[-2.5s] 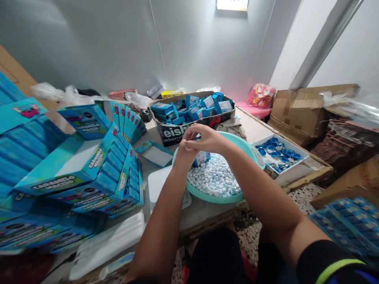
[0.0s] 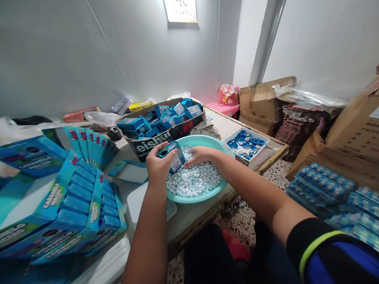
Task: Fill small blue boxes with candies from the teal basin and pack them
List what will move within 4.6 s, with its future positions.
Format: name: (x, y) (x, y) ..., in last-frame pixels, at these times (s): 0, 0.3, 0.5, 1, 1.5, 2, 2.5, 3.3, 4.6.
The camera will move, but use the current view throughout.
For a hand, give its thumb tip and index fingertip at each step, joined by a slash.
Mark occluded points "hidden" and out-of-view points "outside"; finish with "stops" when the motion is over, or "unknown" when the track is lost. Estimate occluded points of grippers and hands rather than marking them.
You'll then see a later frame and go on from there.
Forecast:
handful of white and blue candies: (189, 158) (191, 150) (193, 144) (174, 138) (172, 146) (169, 150) (171, 150) (174, 151) hidden
right hand: (185, 170)/(192, 158) (188, 154)/(192, 155) (188, 148)/(190, 149) (167, 124)/(171, 127) (164, 134)/(166, 136) (164, 138)/(166, 143) (166, 145)/(168, 150) (174, 136)/(172, 145) (164, 130)/(164, 142)

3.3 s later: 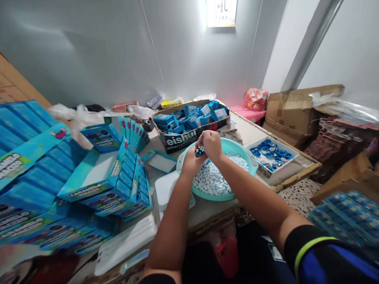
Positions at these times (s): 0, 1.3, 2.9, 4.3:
small blue candy box: (200, 152) hidden (201, 153) (168, 179)
right hand: (203, 134)/(200, 142) (196, 127)/(194, 138) (208, 124)/(202, 130) (206, 161)/(203, 160)

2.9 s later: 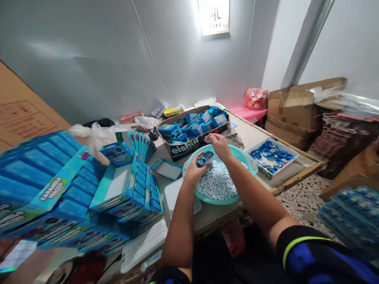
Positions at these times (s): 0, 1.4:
small blue candy box: (204, 160) (177, 188)
left hand: (212, 162)/(205, 153) (122, 206)/(113, 197)
right hand: (209, 134)/(204, 139) (210, 167)/(207, 166)

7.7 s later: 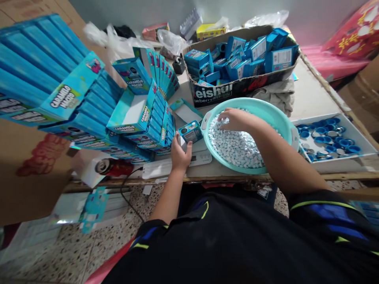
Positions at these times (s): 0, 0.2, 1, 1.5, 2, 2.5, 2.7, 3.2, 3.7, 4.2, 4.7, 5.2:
small blue candy box: (189, 133) (190, 132) (190, 133) (191, 133) (202, 118) (189, 128) (187, 132) (189, 134) (189, 134) (189, 134) (200, 119) (197, 113)
left hand: (192, 143)/(180, 133) (189, 143)/(182, 133) (182, 139)/(186, 138) (191, 138)/(186, 131) (201, 126)/(209, 116) (191, 134)/(180, 126) (190, 138)/(181, 130) (177, 159)/(172, 152) (174, 163)/(168, 155) (173, 164)/(170, 157) (199, 127)/(194, 112) (195, 122)/(191, 108)
right hand: (221, 128)/(218, 123) (222, 127)/(220, 125) (223, 126)/(222, 127) (224, 124)/(222, 126) (223, 117)/(221, 118) (222, 122)/(221, 119) (220, 126)/(222, 120) (225, 132)/(224, 127) (226, 126)/(226, 123) (226, 123)/(225, 122) (215, 99)/(213, 109) (217, 96)/(220, 112)

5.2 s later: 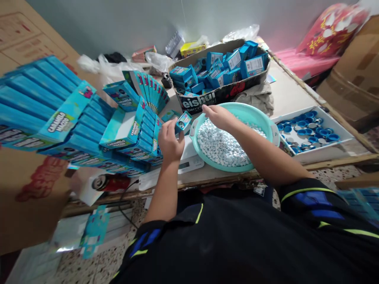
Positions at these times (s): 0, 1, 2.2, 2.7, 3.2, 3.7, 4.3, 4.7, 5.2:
small blue candy box: (184, 123) (179, 142) (175, 145) (136, 103) (117, 110) (118, 108) (120, 106) (114, 106) (113, 104)
left hand: (183, 131)/(178, 119) (155, 159)/(137, 150) (144, 142)/(134, 136) (144, 143)/(139, 139) (150, 147)/(146, 145) (151, 148)/(146, 145) (144, 144)/(140, 141) (142, 141)/(140, 139) (139, 139)/(135, 139)
right hand: (199, 105)/(204, 119) (198, 121)/(205, 127) (181, 147)/(167, 141) (127, 95)/(115, 76) (118, 128)/(123, 122) unknown

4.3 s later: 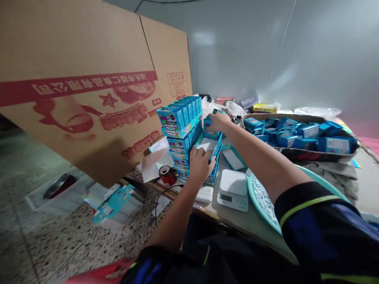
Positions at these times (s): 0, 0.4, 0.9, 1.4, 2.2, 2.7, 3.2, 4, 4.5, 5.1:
right hand: (206, 132)/(209, 117) (209, 133)/(212, 114) (262, 183)/(264, 177) (262, 185)/(264, 177) (271, 182)/(270, 181) (274, 178)/(271, 178) (268, 186)/(269, 182) (275, 178)/(272, 179) (270, 186)/(270, 182) (277, 181)/(275, 183)

